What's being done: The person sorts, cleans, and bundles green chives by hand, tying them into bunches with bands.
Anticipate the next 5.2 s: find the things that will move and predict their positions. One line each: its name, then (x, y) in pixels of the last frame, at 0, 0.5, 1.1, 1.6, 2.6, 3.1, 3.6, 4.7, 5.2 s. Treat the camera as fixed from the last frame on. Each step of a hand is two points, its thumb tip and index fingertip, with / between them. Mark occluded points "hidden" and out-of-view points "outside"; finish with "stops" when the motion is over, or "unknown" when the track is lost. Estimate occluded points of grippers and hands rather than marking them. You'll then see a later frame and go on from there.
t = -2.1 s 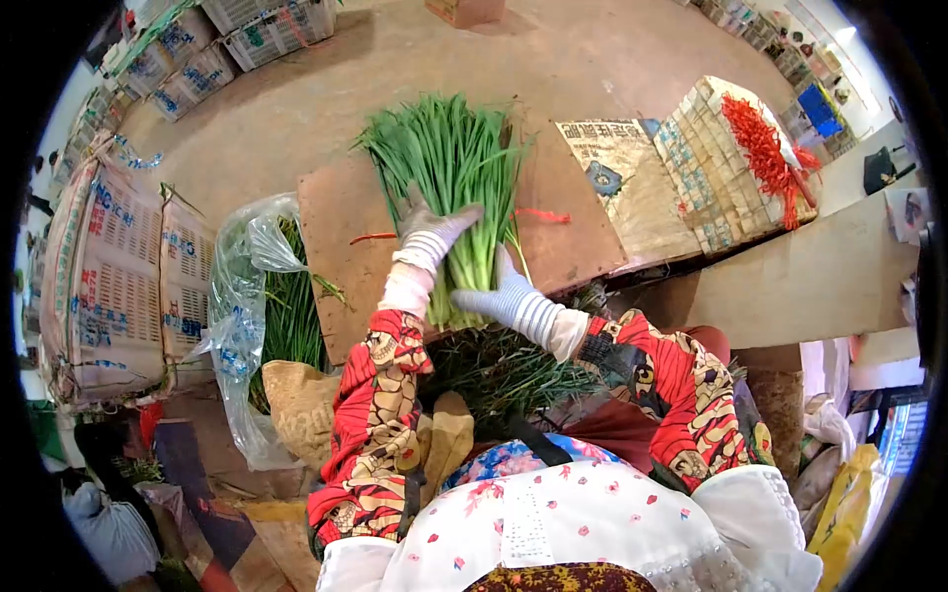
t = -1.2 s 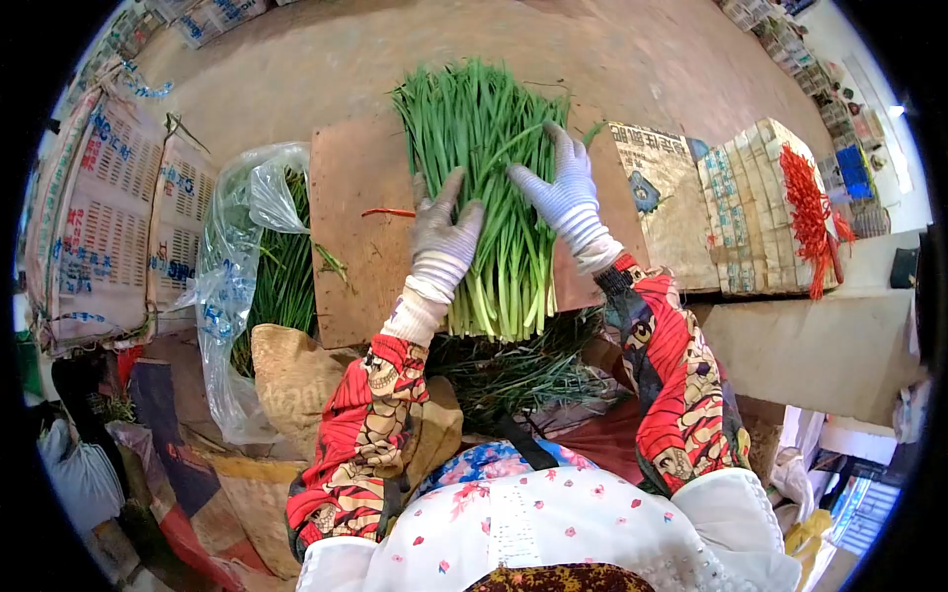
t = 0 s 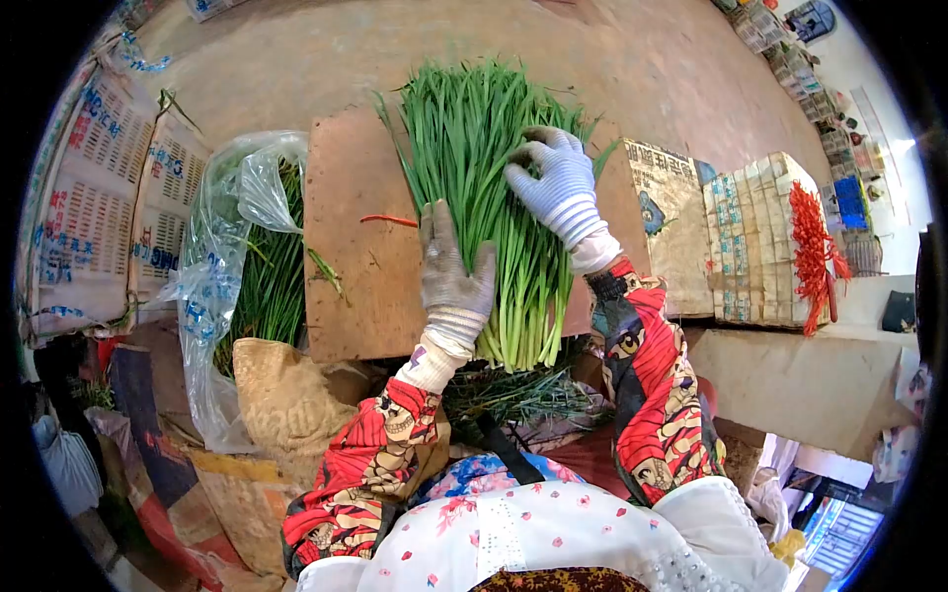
large pile of green chives: (493, 200) (496, 197) (498, 202) (494, 200) (511, 232) stops
left hand: (489, 246)/(439, 203) (483, 246)/(445, 201) (453, 247)/(420, 212) (450, 246)/(419, 211) (508, 252)/(439, 185) (476, 242)/(435, 187) (472, 240)/(436, 186) (478, 242)/(441, 187) (480, 244)/(444, 189)
right hand: (514, 168)/(521, 154) (539, 170)/(564, 132) (590, 229)/(613, 204) (495, 153)/(512, 148) (643, 410)/(643, 363) (515, 327)/(516, 282) (516, 306)/(524, 286) (574, 367)/(546, 328) (527, 182)/(526, 177)

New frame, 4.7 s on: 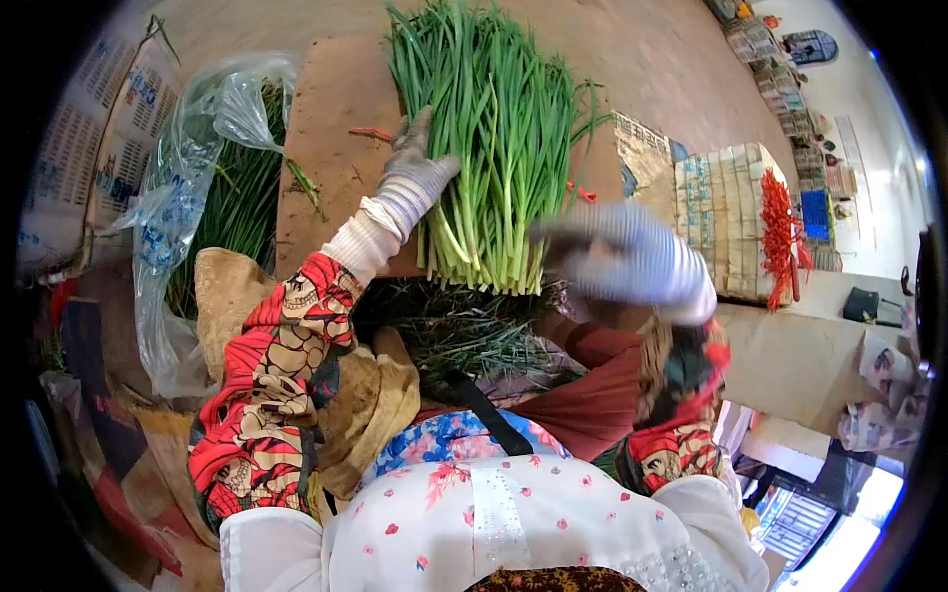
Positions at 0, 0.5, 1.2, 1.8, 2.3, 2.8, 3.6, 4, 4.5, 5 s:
handful of green chives: hidden hidden hidden hidden hidden (547, 151) (534, 148) (565, 139) (677, 10) (408, 134)
left hand: (458, 161)/(426, 108) (460, 163)/(430, 108) (489, 159)/(438, 109) (505, 189)/(462, 101) (518, 189)/(472, 98) (502, 187)/(459, 107) (501, 212)/(466, 110) (532, 194)/(468, 95) (512, 210)/(486, 118) (454, 325)/(449, 258)
right hand: (563, 268)/(535, 225) (520, 98)/(517, 98) (589, 283)/(584, 273) (527, 238)/(550, 226) (538, 211)/(530, 216) (512, 227)/(570, 181) (514, 233)/(551, 171) (554, 219)/(580, 160) (652, 194)/(700, 104) (442, 362)/(493, 240)

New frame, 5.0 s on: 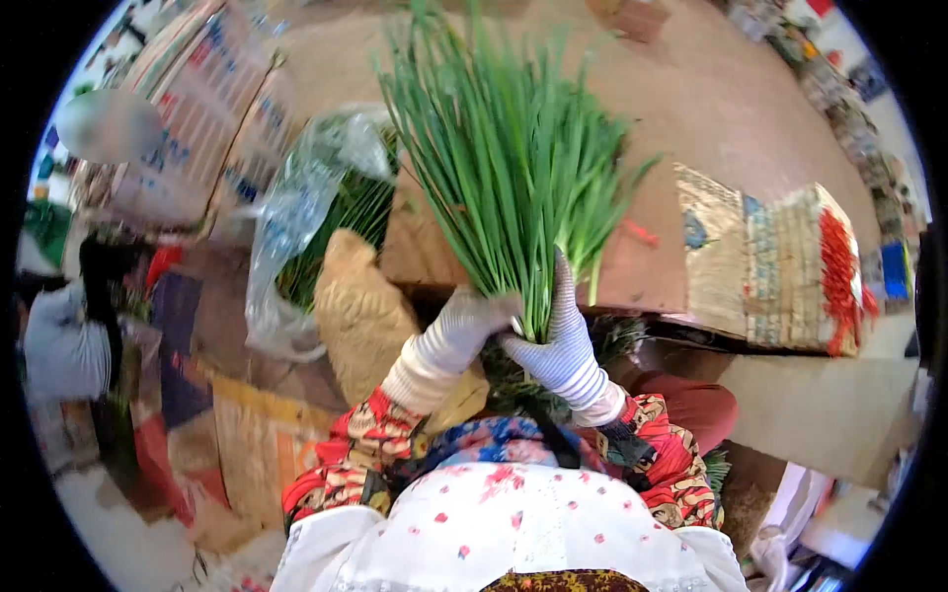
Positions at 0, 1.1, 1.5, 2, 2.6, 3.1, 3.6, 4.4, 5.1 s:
handful of green chives: (496, 170) (426, 258) (439, 263) (432, 265) (447, 229) (454, 212) (458, 221) (443, 268) (440, 273)
left hand: (517, 302)/(521, 261) (452, 312)/(458, 308) (438, 325)/(450, 311) (456, 341)/(475, 330) (430, 304)/(455, 295) (448, 306)/(450, 296) (473, 332)/(444, 301) (435, 311)/(465, 309) (450, 329)/(468, 315)
right hand: (507, 339)/(554, 251) (450, 358)/(477, 324) (485, 327)/(487, 319) (470, 347)/(495, 341) (436, 300)/(468, 266) (436, 287)/(418, 253) (439, 257)/(440, 248) (472, 353)/(472, 336) (461, 354)/(482, 335)

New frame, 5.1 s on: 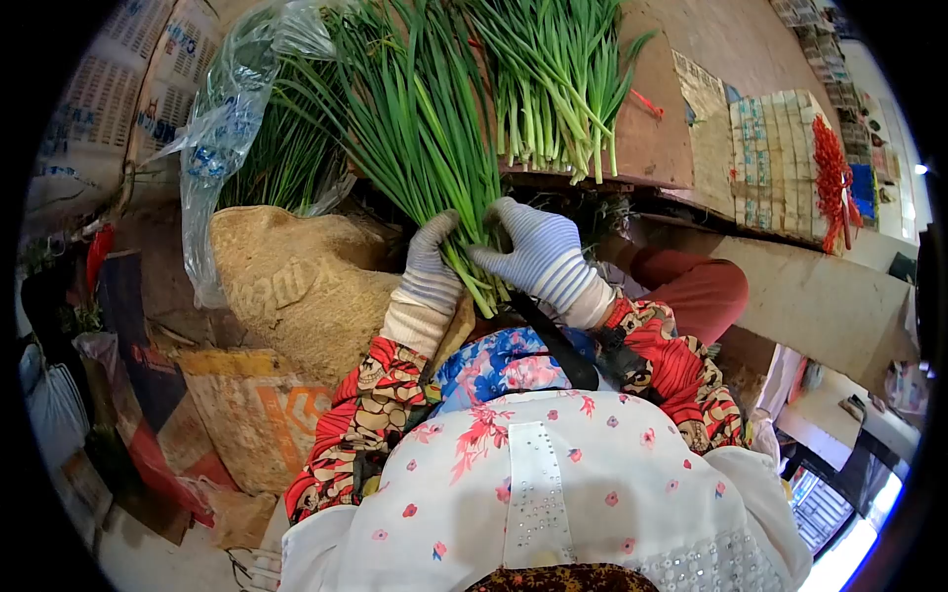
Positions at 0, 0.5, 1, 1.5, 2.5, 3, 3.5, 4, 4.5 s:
handful of green chives: (430, 148) (429, 143) (428, 149) (427, 148) (422, 140) (423, 140) (430, 147) (424, 141) (417, 129)
single chive stalk: hidden hidden hidden hidden hidden hidden hidden (480, 160) (617, 236)
left hand: (451, 217)/(468, 197) (438, 214)/(455, 188) (420, 205)/(462, 179) (449, 217)/(469, 194) (458, 223)/(471, 200) (472, 227)/(471, 197) (446, 200)/(463, 185) (471, 214)/(475, 191) (465, 168)/(468, 162)
right hand: (475, 246)/(496, 219) (484, 236)/(509, 226) (510, 221)/(512, 206) (491, 239)/(496, 216) (469, 176)/(472, 174) (451, 173)/(476, 172) (483, 170)/(481, 170) (479, 191)/(475, 175) (605, 292)/(574, 278)

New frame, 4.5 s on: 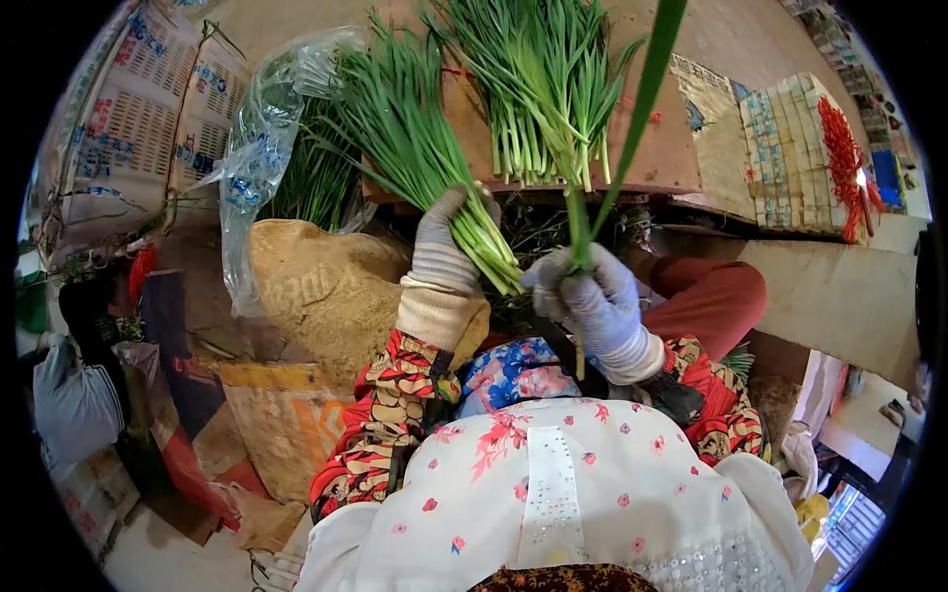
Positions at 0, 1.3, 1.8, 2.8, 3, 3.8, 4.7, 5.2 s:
handful of green chives: (415, 155) (316, 120) (433, 146) (415, 166) (418, 161) (249, 176) (399, 59) (444, 37)
left hand: (459, 186)/(463, 181) (399, 142)/(403, 125) (472, 189)/(486, 150) (463, 208)/(470, 199) (458, 200)/(467, 185) (261, 176)/(274, 157) (456, 105)/(456, 106) (495, 82)/(461, 76)
right hand: (569, 281)/(544, 272) (602, 300)/(594, 272) (517, 236)/(510, 230) (558, 304)/(561, 292) (601, 290)/(605, 271) (675, 298)/(677, 291) (605, 133)/(619, 105) (541, 143)/(570, 144)

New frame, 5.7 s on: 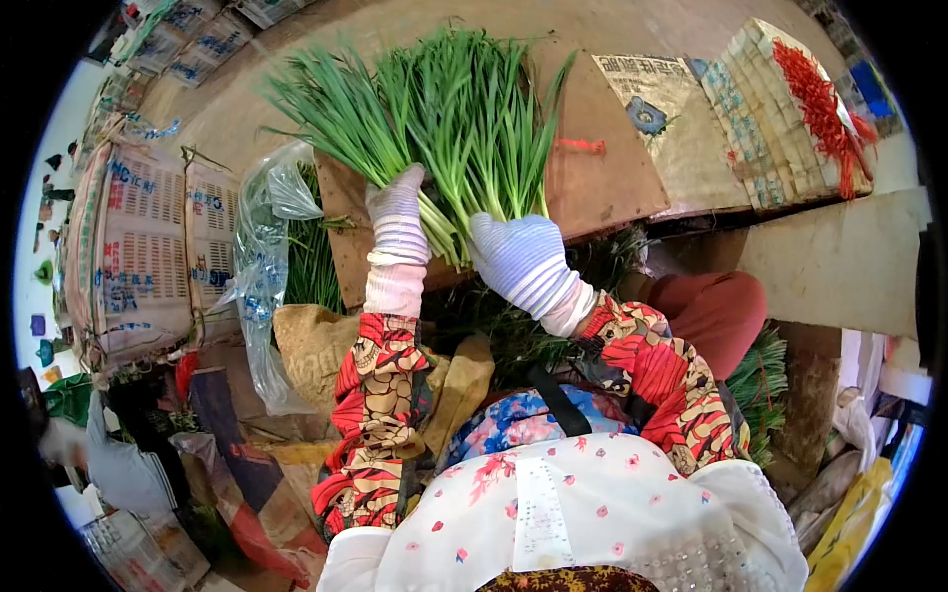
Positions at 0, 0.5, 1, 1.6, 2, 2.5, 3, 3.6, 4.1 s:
handful of green chives: (367, 145) (396, 150) (390, 160) (401, 161) (391, 152) (418, 141) (408, 141) (322, 174) (403, 135)
single chive stalk: hidden hidden hidden hidden (595, 102) (588, 328) hidden hidden hidden
left hand: (420, 164)/(387, 174) (418, 178)/(420, 183) (422, 178)/(427, 180) (424, 196)/(433, 193) (418, 187)/(426, 186) (438, 177)/(434, 170) (428, 172)/(435, 168) (367, 193)/(359, 198) (441, 183)/(428, 175)
right hand: (474, 240)/(492, 238) (472, 251)/(481, 247) (458, 241)/(469, 233) (466, 218)/(477, 212) (718, 112)/(713, 91) (607, 275)/(596, 233) (467, 213)/(461, 172) (492, 179)/(525, 116) (464, 169)/(517, 137)

